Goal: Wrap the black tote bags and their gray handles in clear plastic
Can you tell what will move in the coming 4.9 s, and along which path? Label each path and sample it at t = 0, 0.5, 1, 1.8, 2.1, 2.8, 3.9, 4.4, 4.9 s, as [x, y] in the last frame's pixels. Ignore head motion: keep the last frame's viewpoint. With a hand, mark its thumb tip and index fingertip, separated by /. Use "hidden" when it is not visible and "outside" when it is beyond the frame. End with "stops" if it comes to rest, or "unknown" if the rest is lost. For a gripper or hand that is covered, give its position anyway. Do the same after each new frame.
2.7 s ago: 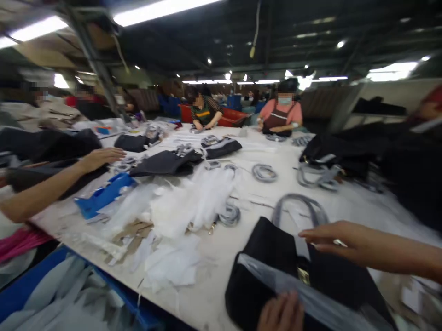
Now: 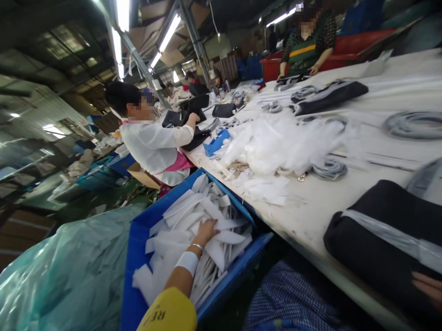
black tote bag with gray handles: [390, 244] [390, 244] [390, 244] [349, 259] [358, 262] [361, 272] [396, 280] [405, 286] [423, 294]
white foam strip: [225, 236] [225, 235] hidden hidden hidden outside outside outside outside
left hand: [221, 228]/[219, 220] [224, 233]/[229, 228] outside outside unknown

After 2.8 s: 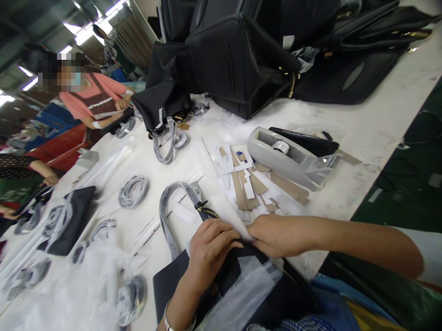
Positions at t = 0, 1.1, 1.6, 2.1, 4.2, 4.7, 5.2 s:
black tote bag with gray handles: [235, 290] [234, 275] [236, 279] [238, 278] [219, 290] stops
white foam strip: [229, 213] [242, 228] [250, 237] [257, 241] hidden hidden hidden
left hand: [240, 242]/[239, 235] [227, 233]/[226, 230] [225, 233]/[223, 231] [225, 235]/[223, 232] outside outside unknown
right hand: [252, 244]/[251, 248] [278, 268]/[286, 284] [283, 265]/[279, 263] [295, 258]/[303, 268] unknown

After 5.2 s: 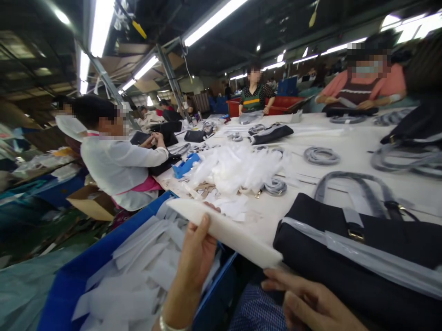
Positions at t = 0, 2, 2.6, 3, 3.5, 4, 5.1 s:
black tote bag with gray handles: [363, 262] [354, 244] [361, 253] [388, 269] [418, 275] [433, 288] [408, 274]
white foam strip: [224, 232] [293, 188] [294, 207] [303, 224] [318, 237] [311, 242] [308, 236]
left hand: [206, 214]/[208, 207] [282, 209]/[286, 207] [283, 240]/[288, 249] [290, 255]/[301, 253] [310, 264]/[323, 263] [308, 259]/[313, 265] [286, 269]/[289, 270]

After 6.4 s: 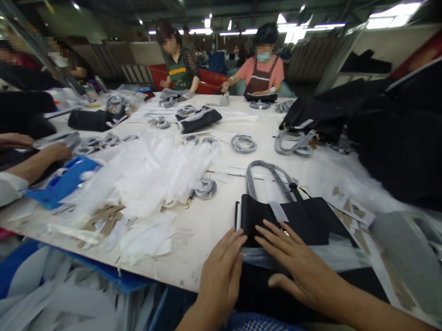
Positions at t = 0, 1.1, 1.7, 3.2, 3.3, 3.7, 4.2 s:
black tote bag with gray handles: [304, 253] [280, 237] [271, 224] [290, 225] [285, 230] [278, 237] [279, 240]
left hand: [237, 257]/[245, 236] [257, 171]/[256, 166] [257, 161]/[254, 159] [289, 138]/[275, 143] [289, 137]/[274, 141] [286, 132]/[274, 143] [275, 135]/[272, 141]
right hand: [267, 276]/[254, 239] [298, 183]/[293, 176] [282, 163]/[278, 160] [285, 150]/[281, 140] [260, 171]/[250, 168] [205, 194]/[205, 188] unknown

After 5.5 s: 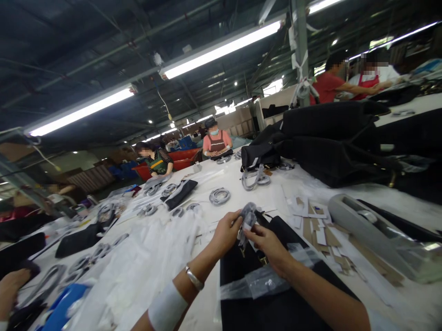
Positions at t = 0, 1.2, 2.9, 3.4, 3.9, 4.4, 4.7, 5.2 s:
coiled gray shoulder strap: [247, 221] [248, 215] [244, 217] [237, 218] [242, 219] [248, 219] [250, 220] [246, 221]
brown cardboard strip: hidden hidden [278, 258] [254, 230] [249, 230] [238, 217] [239, 220] [250, 239]
left hand: [242, 218]/[245, 210] [240, 223]/[238, 216] [240, 224]/[239, 219] [235, 216]/[238, 214] [239, 221]/[240, 215] unknown
right hand: [244, 230]/[241, 226] [244, 218]/[236, 223] [283, 255]/[280, 260] [264, 240]/[262, 241] [251, 236]/[247, 233] [247, 231]/[240, 226] [245, 231]/[240, 228] [247, 229]/[240, 232]

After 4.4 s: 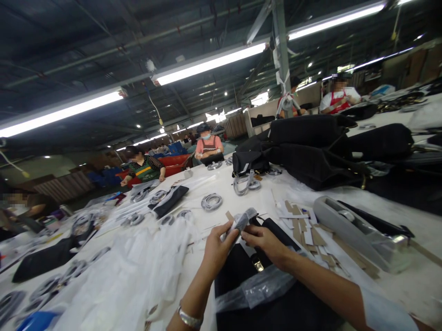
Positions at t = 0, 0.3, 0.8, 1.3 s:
brown cardboard strip: [232, 221] [233, 224] [245, 242] [237, 242]

